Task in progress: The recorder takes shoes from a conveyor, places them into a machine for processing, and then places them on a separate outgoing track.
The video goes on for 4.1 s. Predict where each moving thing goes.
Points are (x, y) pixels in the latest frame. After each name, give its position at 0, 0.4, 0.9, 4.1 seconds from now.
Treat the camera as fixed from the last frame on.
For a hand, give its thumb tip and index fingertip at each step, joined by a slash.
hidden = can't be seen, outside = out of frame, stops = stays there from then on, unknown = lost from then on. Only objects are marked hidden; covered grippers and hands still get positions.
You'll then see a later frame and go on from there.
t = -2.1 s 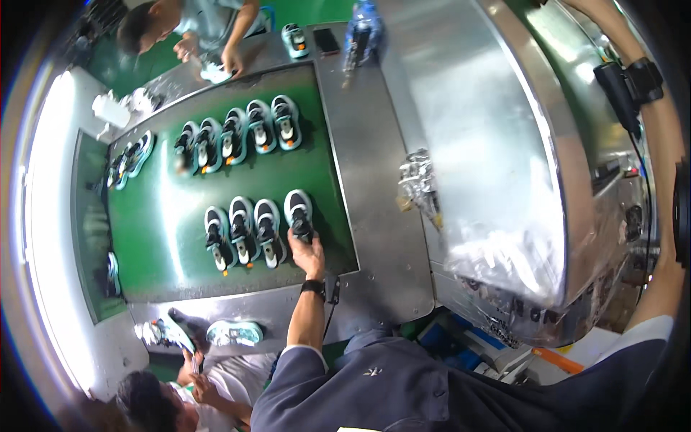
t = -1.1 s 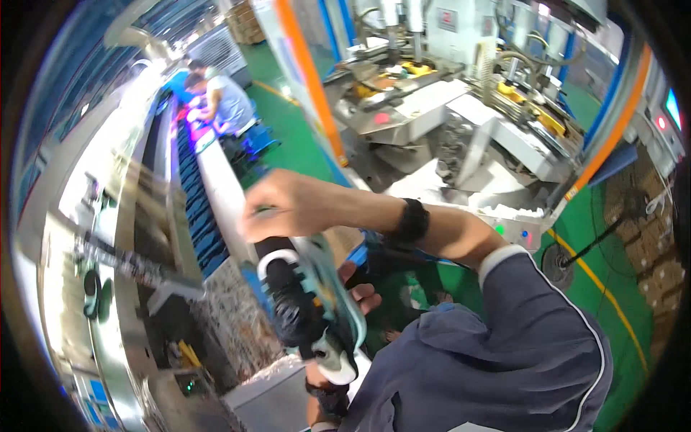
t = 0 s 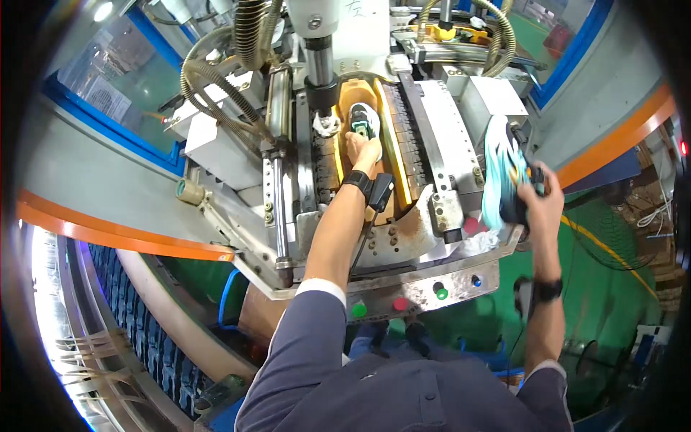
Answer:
black and teal sneaker: (507, 173) (367, 133) (359, 145) hidden
black and teal sneaker: (364, 121) (304, 263) (270, 372) hidden
left hand: (365, 144)/(352, 141) (307, 301)/(302, 275) (279, 394)/(279, 386) outside
right hand: (519, 182)/(529, 161) (368, 118)/(382, 107) (335, 269)/(332, 264) unknown

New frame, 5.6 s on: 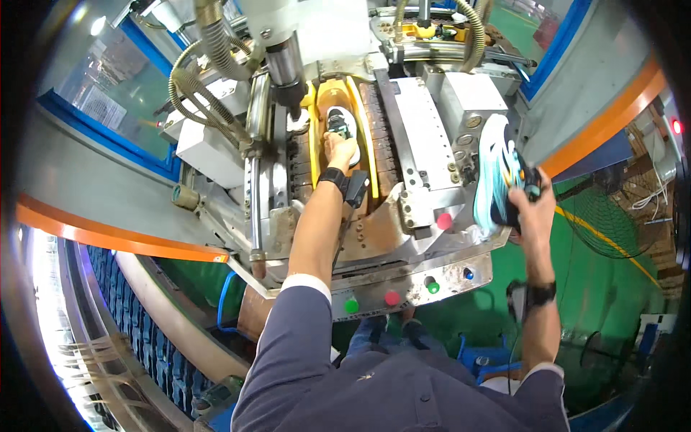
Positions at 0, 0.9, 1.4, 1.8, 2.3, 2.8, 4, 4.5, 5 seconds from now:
black and teal sneaker: (502, 175) (317, 162) hidden hidden hidden hidden hidden hidden hidden
black and teal sneaker: (341, 130) (292, 383) (346, 424) outside outside hidden hidden hidden hidden
black and teal sneaker: hidden hidden hidden hidden hidden outside (446, 237) (548, 184) (432, 104)
black and teal sneaker: hidden hidden hidden hidden hidden hidden (490, 124) (382, 100) (400, 155)
left hand: (353, 141)/(335, 137) (304, 399)/(301, 391) outside/(350, 428) outside outside outside (430, 254)/(401, 221) (407, 117)/(382, 114) (381, 189)/(380, 184)
right hand: (515, 189)/(530, 168) (312, 226)/(309, 219) (321, 286)/(316, 284) (186, 417)/(182, 417) unknown

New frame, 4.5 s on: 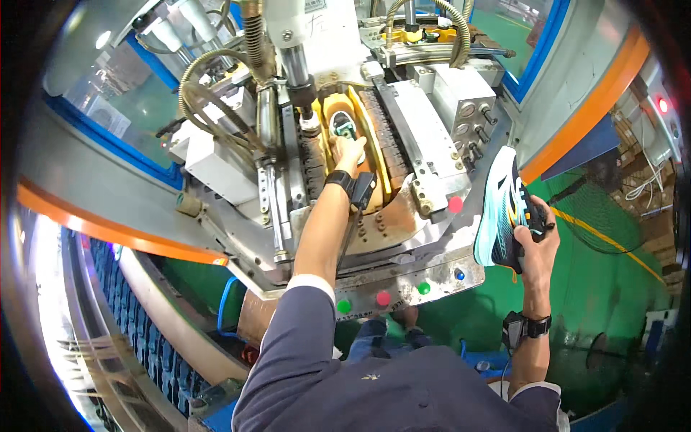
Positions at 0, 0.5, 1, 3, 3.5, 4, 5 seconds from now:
black and teal sneaker: (507, 211) (389, 128) (334, 146) hidden hidden hidden hidden
black and teal sneaker: (342, 126) (337, 194) (271, 379) outside outside stops
black and teal sneaker: hidden hidden hidden hidden hidden (326, 345) (501, 100)
black and teal sneaker: hidden hidden hidden hidden hidden (552, 156) (428, 100)
left hand: (372, 140)/(349, 138) (325, 221)/(328, 214) (290, 402)/(279, 392) outside outside (328, 359)/(317, 323) (413, 115)/(413, 117)
right hand: (523, 226)/(534, 198) (385, 114)/(399, 102) (326, 141)/(331, 124) unknown

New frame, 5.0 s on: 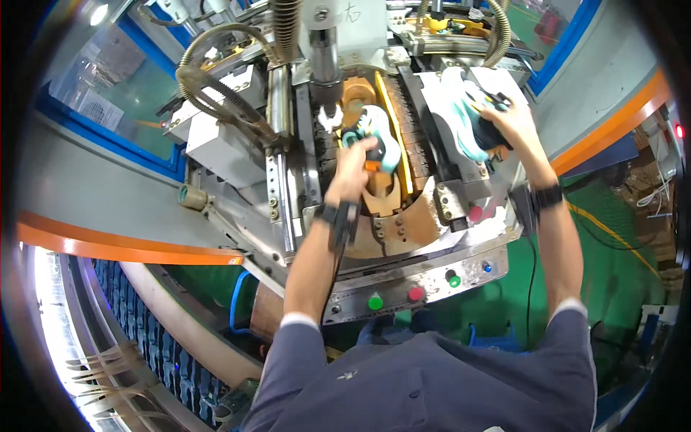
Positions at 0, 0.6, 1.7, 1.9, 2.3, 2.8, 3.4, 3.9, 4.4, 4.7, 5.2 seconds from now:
black and teal sneaker: (475, 117) (352, 125) hidden hidden hidden hidden hidden hidden hidden hidden hidden
black and teal sneaker: (373, 138) (278, 385) outside outside outside hidden hidden hidden hidden hidden hidden
black and teal sneaker: hidden hidden hidden hidden hidden hidden outside (420, 276) (390, 263) (405, 264) (416, 277)
left hand: (366, 139)/(368, 140) (301, 396)/(293, 386) outside outside outside outside outside (425, 305)/(386, 274) (369, 300)/(391, 270) (385, 299)/(406, 268) (396, 314)/(421, 285)
right hand: (478, 110)/(489, 93) (349, 124)/(356, 105) outside outside outside unknown

